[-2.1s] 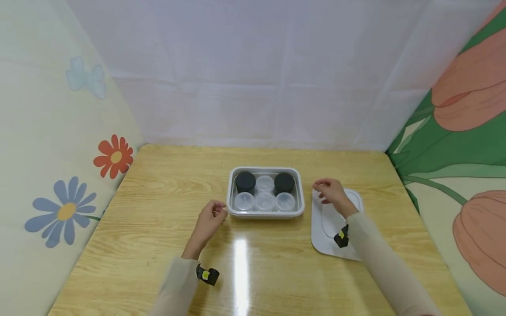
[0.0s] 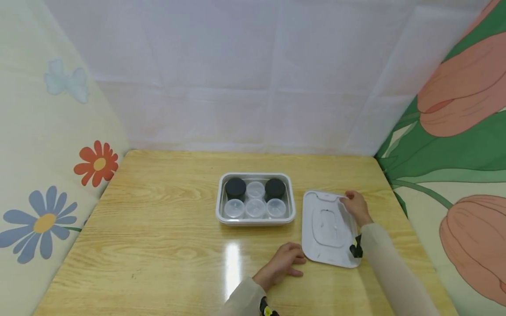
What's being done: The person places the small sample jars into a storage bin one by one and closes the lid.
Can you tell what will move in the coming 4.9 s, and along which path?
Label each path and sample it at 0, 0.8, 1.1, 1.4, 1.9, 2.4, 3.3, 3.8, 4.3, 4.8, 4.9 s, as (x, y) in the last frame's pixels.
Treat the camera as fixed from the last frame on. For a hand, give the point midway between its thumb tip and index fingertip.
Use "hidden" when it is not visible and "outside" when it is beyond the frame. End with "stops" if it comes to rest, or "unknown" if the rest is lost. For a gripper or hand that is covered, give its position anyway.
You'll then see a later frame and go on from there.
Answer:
white plastic bin lid: (330, 228) (329, 229) (331, 225) (332, 220) (320, 214) (300, 209) (272, 207) (265, 203) (266, 200) (266, 189) (266, 188)
left hand: (294, 251) (294, 251) (296, 247) (295, 244) (279, 232) (253, 219) (218, 207) (208, 203) (210, 200) (210, 207) (210, 209)
right hand: (336, 197) (337, 196) (341, 192) (343, 186) (338, 183) (326, 183) (306, 186) (303, 186) (306, 183) (307, 174) (307, 172)

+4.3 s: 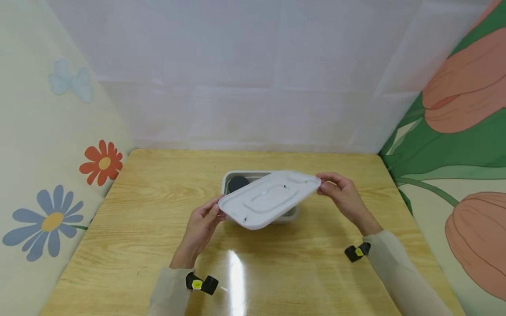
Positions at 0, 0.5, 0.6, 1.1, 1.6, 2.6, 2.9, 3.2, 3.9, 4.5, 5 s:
white plastic bin lid: (270, 198) (270, 188) (270, 186) (268, 185) (265, 187) (262, 190) (260, 191) stops
left hand: (214, 199) (214, 205) (214, 207) (215, 210) (216, 212) (214, 215) stops
right hand: (310, 181) (311, 172) (311, 170) (305, 162) (298, 162) (288, 167) (286, 169) (284, 170) (283, 173) stops

